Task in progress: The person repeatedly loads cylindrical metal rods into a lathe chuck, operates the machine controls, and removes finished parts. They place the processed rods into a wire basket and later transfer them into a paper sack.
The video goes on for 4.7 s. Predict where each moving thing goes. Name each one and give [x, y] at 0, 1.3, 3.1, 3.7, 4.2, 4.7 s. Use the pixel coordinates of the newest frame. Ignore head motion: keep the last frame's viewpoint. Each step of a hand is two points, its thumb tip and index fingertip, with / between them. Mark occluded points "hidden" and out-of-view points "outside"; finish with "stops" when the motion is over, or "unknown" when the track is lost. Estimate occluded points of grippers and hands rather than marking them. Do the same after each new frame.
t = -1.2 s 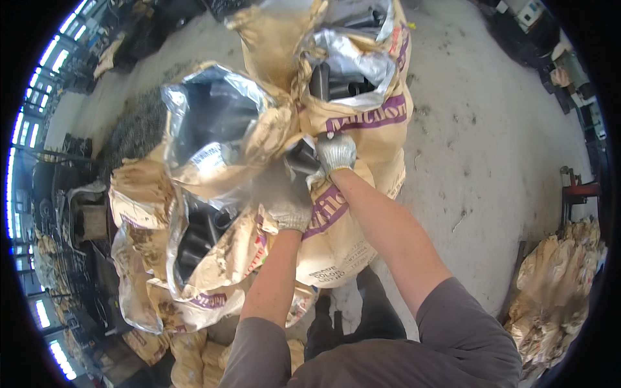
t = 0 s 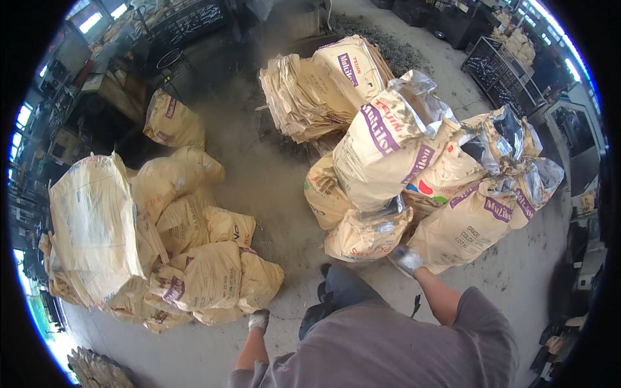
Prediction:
empty tan paper sack with white lining: [352, 70] [348, 71] outside [229, 8] [229, 11] outside
left hand: [266, 311]/[266, 313] [205, 172]/[206, 173] [203, 22]/[208, 25] [167, 135]/[167, 141] [167, 132]/[167, 138] [164, 97]/[166, 103]
right hand: [391, 254]/[394, 253] [371, 83]/[383, 84] [220, 12]/[220, 11] outside outside [202, 9]/[202, 8]

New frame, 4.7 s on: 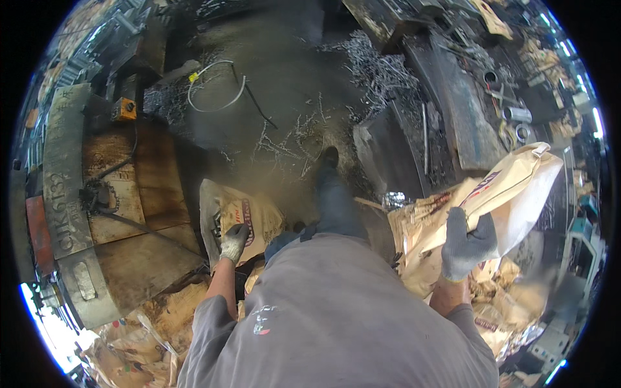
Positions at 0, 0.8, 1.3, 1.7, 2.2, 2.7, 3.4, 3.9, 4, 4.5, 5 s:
empty tan paper sack with white lining: [480, 209] outside [195, 7] [193, 25] [220, 11] outside outside [245, 23] [251, 31] [240, 55] [229, 82]
left hand: [245, 228]/[247, 230] outside/[155, 11] outside/[126, 11] [125, 54]/[121, 55] [158, 9]/[156, 15] outside [216, 6]/[214, 14] [247, 30]/[252, 28] [260, 33]/[263, 35] [239, 61]/[244, 67] [228, 92]/[234, 94]
right hand: [455, 208]/[459, 212] [190, 64]/[180, 47] [355, 95]/[355, 94] [379, 72]/[378, 71] [353, 50]/[352, 51] [316, 14]/[316, 16] outside [235, 17]/[236, 19] [241, 23]/[243, 27] [233, 52]/[234, 54] [224, 87]/[224, 84]

